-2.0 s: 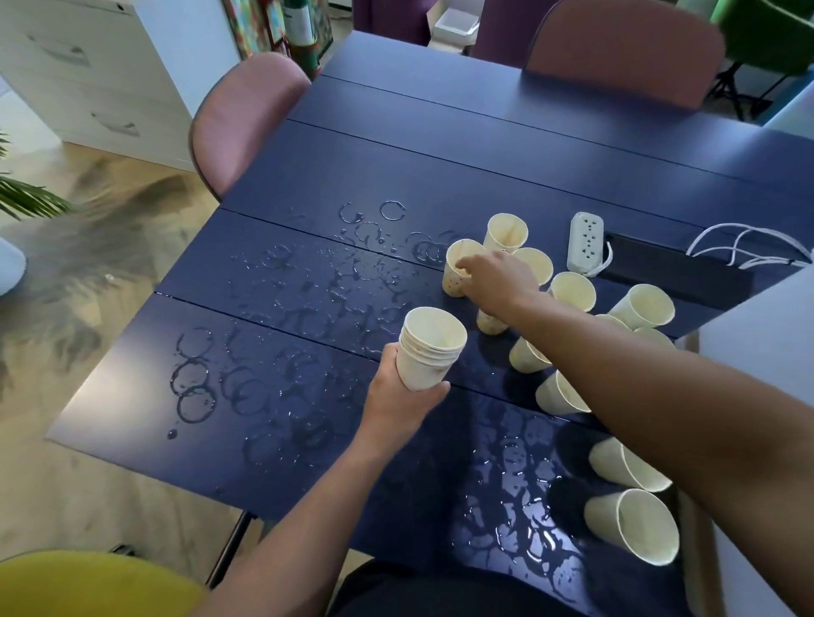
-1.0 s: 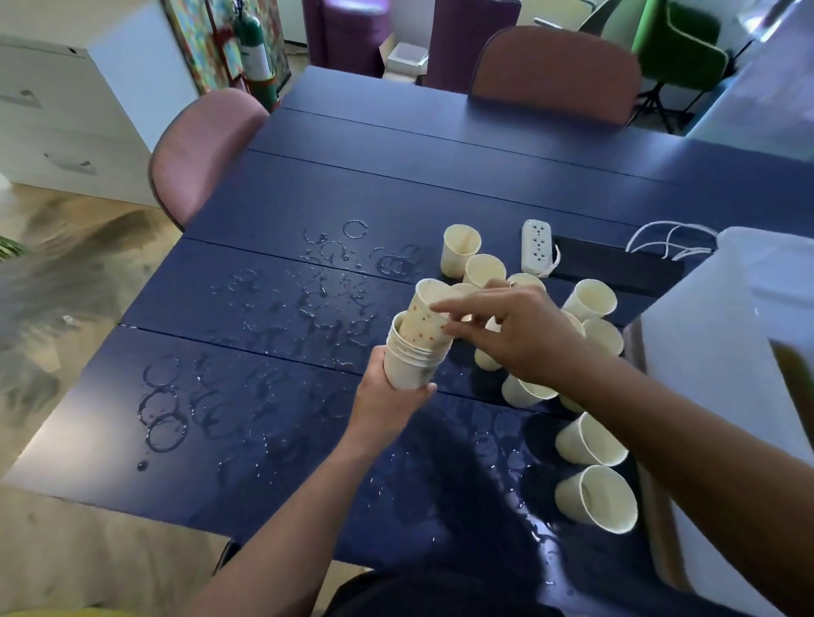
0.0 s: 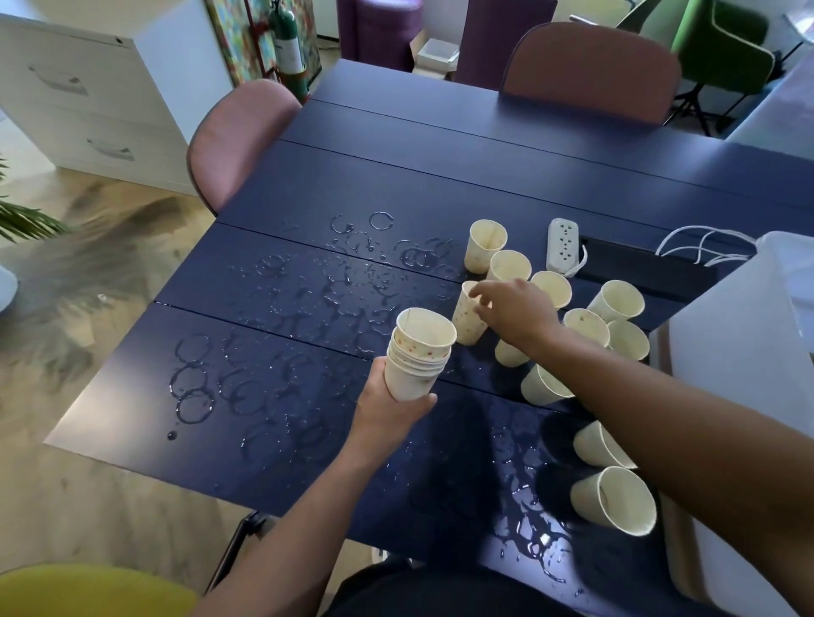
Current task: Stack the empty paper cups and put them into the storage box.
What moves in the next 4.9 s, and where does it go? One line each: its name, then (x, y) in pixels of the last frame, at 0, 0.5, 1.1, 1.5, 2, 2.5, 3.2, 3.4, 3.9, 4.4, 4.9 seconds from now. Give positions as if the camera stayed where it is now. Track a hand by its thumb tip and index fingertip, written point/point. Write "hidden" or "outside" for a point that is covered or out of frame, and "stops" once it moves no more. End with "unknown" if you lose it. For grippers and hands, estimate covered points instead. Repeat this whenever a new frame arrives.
stack of white paper cups: (413, 373) (440, 365) (452, 371) (444, 383) (449, 380) (460, 390) (468, 389) (467, 391) (461, 392) (461, 393) (477, 400)
polka-dot paper cup: (424, 337) (447, 339) (459, 349) (452, 360) (456, 359) (468, 375) (475, 373) (475, 374) (469, 373) (469, 374) hidden
polka-dot paper cup: (471, 313) (474, 294) (468, 327) (460, 342) (466, 339) (478, 362) (484, 363) (484, 364) (477, 364) (477, 364) hidden
white paper cup: (511, 351) (511, 351) (511, 351) (519, 336) (522, 264) (505, 333) (492, 347) (492, 348) (484, 345) (482, 353) hidden
white paper cup: (544, 385) (544, 385) (544, 385) (544, 385) (544, 385) (547, 381) (550, 375) (549, 377) (548, 330) (502, 335) (513, 359)
left hand: (433, 396)/(408, 373) (458, 390)/(436, 367) (469, 398)/(446, 371) (459, 410)/(438, 382) (461, 409)/(442, 382) (469, 420)/(452, 391) (478, 419)/(461, 389) (477, 422)/(461, 392) (472, 421)/(454, 392) (475, 419)/(456, 389) (496, 428)/(469, 384)
right hand: (482, 301)/(469, 294) (491, 292)/(477, 275) (534, 296)/(526, 295) (518, 348)/(513, 344) (549, 275)/(551, 240) (514, 351)/(502, 340) (539, 377)/(552, 348) (552, 373)/(549, 353) (564, 324)/(565, 305) (519, 343)/(505, 330) (540, 348)/(502, 366)

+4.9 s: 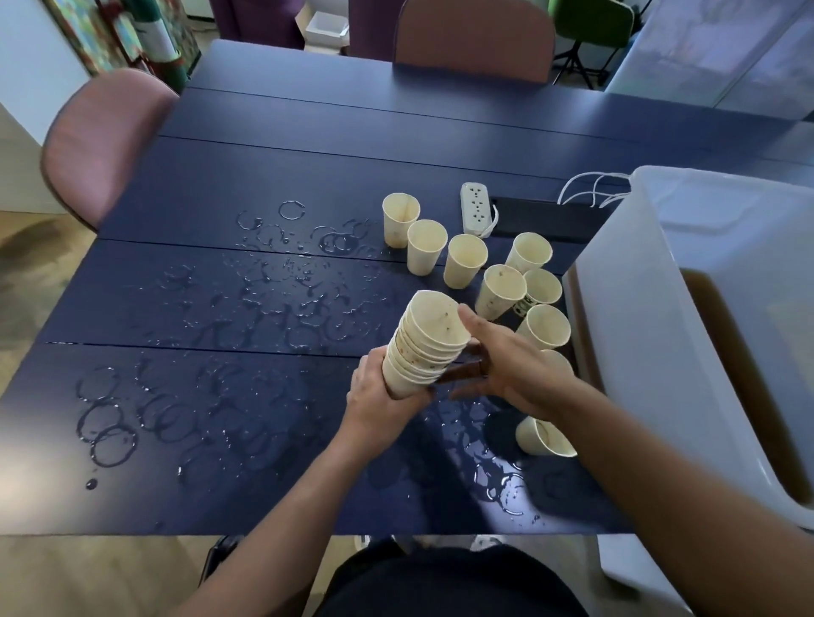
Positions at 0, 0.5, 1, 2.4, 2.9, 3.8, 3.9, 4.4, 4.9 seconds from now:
stack of white paper cups: (408, 370) (429, 474) outside (466, 544) (466, 544) hidden hidden hidden hidden
white paper cup: (435, 323) (500, 472) outside hidden hidden hidden hidden hidden hidden
white paper cup: (542, 438) (542, 438) (542, 438) (542, 438) (542, 438) (542, 438) (542, 438) (550, 431) (507, 426)
left hand: (433, 393)/(402, 357) (439, 488)/(403, 423) outside (430, 583)/(436, 564) outside (527, 502)/(521, 472) (536, 480)/(518, 436) (533, 472)/(521, 412) (521, 465)/(514, 415)
right hand: (458, 308)/(428, 333) (496, 409)/(468, 417) outside (474, 577)/(475, 542) outside (597, 429)/(594, 402) (589, 411)/(591, 386) (577, 412)/(584, 394) (547, 407)/(549, 407)

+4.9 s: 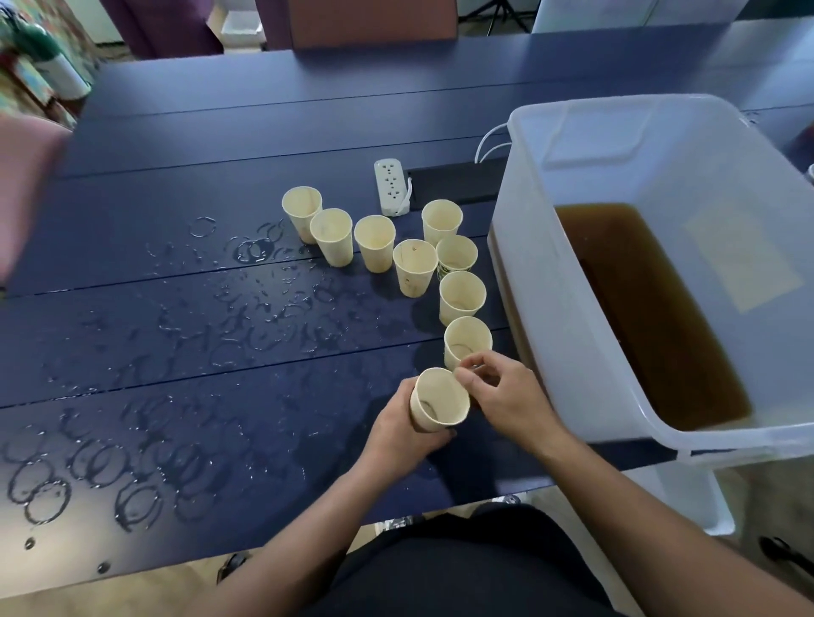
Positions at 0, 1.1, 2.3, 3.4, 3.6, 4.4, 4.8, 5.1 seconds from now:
white paper cup: (438, 399) (407, 384) (403, 382) (400, 377) (394, 376) (393, 376) (397, 369) (389, 372)
white paper cup: (467, 342) (415, 356) (408, 356) (405, 359) (400, 359) (399, 358) hidden hidden
white paper cup: (460, 298) (460, 298) (451, 307) (405, 340) (399, 339) (398, 340) (395, 340) hidden
green and black patterned paper cup: (455, 256) (455, 256) (455, 256) (455, 256) (455, 256) (450, 296) (418, 315) (397, 332)
left hand: (449, 436)/(433, 388) (428, 407)/(407, 370) (425, 405)/(404, 373) (421, 395)/(402, 367) (416, 394)/(397, 366) (410, 392)/(389, 369) (414, 389)/(395, 364) (409, 391)/(388, 366)
right hand: (459, 375)/(460, 374) (416, 381)/(396, 350) (463, 308)/(460, 276) (447, 278)/(451, 258) (451, 275)/(451, 249) (457, 292)/(463, 266) (425, 336)/(414, 315) (399, 343)/(388, 334)

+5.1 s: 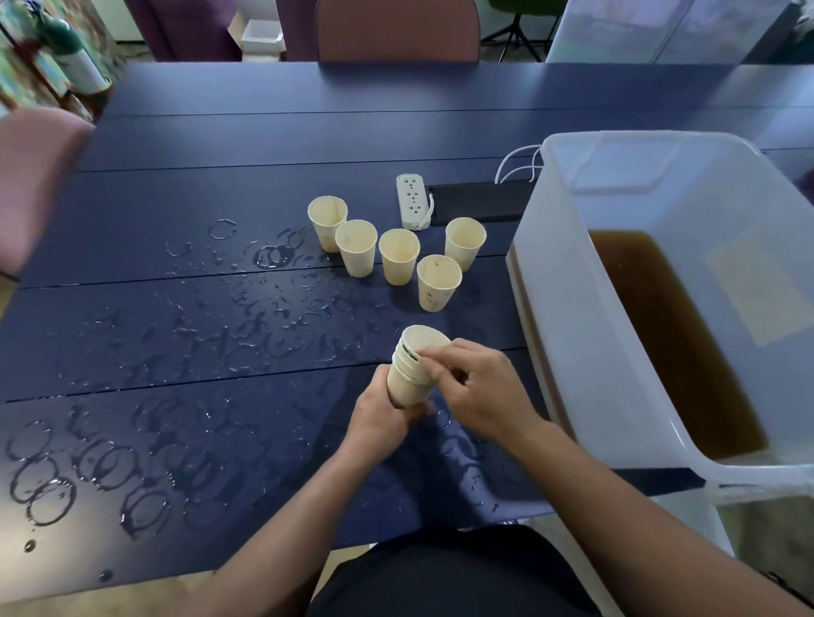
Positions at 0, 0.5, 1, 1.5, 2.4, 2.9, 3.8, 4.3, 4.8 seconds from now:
white paper cup: (408, 387) (392, 394) (386, 389) (404, 382) (374, 378) (388, 371) (380, 382) (357, 380) (372, 373)
green and black patterned paper cup: (421, 347) (404, 353) (397, 349) (410, 348) hidden hidden hidden hidden hidden
stained white paper cup: (438, 282) (435, 282) (422, 268) (411, 328) (384, 326) (400, 316) (388, 338) hidden hidden
white paper cup: (463, 242) (463, 242) (463, 242) (463, 242) (450, 256) (406, 242) (389, 319) (364, 320) (380, 312)
white paper cup: (398, 256) (398, 256) (398, 256) (398, 256) (398, 256) (398, 256) (398, 256) (394, 254) (400, 237)
left hand: (430, 407)/(410, 381) (411, 412)/(389, 392) (407, 407)/(385, 390) (429, 399)/(409, 378) (397, 393)/(376, 377) (413, 383)/(391, 368) (401, 396)/(381, 377) (379, 392)/(359, 376) (393, 384)/(374, 368)
right hand: (429, 359)/(417, 350) (441, 293)/(435, 272) (443, 264)/(440, 246) (411, 333)/(413, 342) (461, 249)/(459, 232) (441, 247)/(436, 223) (405, 254)/(402, 259) (401, 268)/(393, 255) (409, 225)/(400, 206)

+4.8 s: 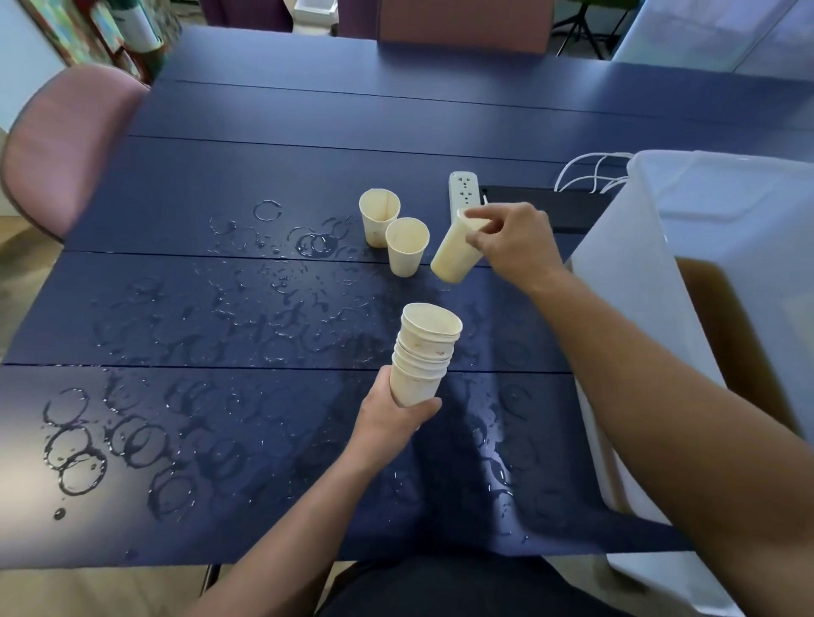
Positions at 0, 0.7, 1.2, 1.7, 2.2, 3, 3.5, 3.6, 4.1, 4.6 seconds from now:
white paper cup: (415, 385) (421, 398) (408, 389) (379, 387) (382, 388) (417, 389) (388, 385) (380, 388) (365, 378) (383, 375)
white paper cup: (431, 323) (441, 343) hidden hidden hidden hidden hidden hidden hidden hidden
white paper cup: (460, 246) (455, 304) (420, 325) (386, 315) (390, 319) (428, 326) hidden hidden hidden hidden
white paper cup: (406, 246) (406, 246) (406, 246) (403, 247) (423, 257) (430, 312) (398, 304) (388, 308) (374, 303) (397, 300)
brown-stained paper cup: (378, 215) (378, 215) (378, 215) (378, 215) (378, 215) (378, 215) (378, 215) (379, 218) (386, 222) (418, 225)
left hand: (436, 400)/(417, 380) (446, 414)/(426, 392) (431, 405)/(413, 384) (402, 399)/(383, 377) (405, 400)/(384, 382) (444, 399)/(421, 385) (413, 395)/(391, 377) (405, 396)/(383, 379) (391, 386)/(368, 373) (407, 388)/(386, 373)
right hand: (473, 234)/(466, 213) (462, 300)/(449, 284) (416, 303)/(411, 302) (410, 261)/(401, 240) (435, 246)/(422, 232) (447, 325)/(428, 315) (399, 232)/(392, 216) (388, 236)/(379, 211) (410, 233)/(388, 228) (439, 224)/(433, 210)

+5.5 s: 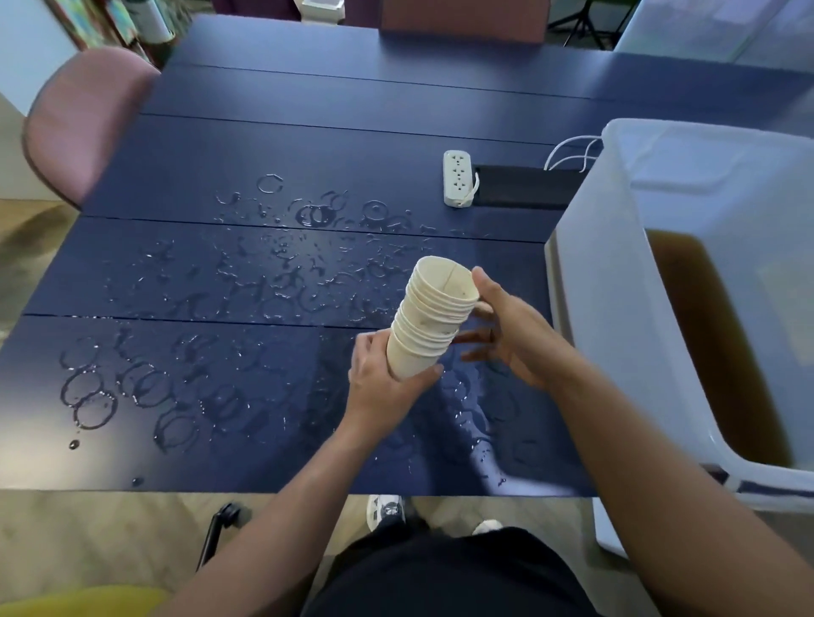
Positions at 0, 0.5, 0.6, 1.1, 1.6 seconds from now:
white paper cup: (410, 357) (416, 494) (422, 540) outside (449, 580)
brown-stained paper cup: (444, 284) (463, 415) (462, 454) outside (458, 607)
left hand: (441, 368)/(410, 341) (454, 499)/(399, 452) (460, 542)/(402, 491) outside (419, 583)/(437, 576)
right hand: (473, 273)/(443, 290) (504, 455)/(473, 454) (511, 508)/(473, 491) outside/(485, 590) outside/(467, 576)

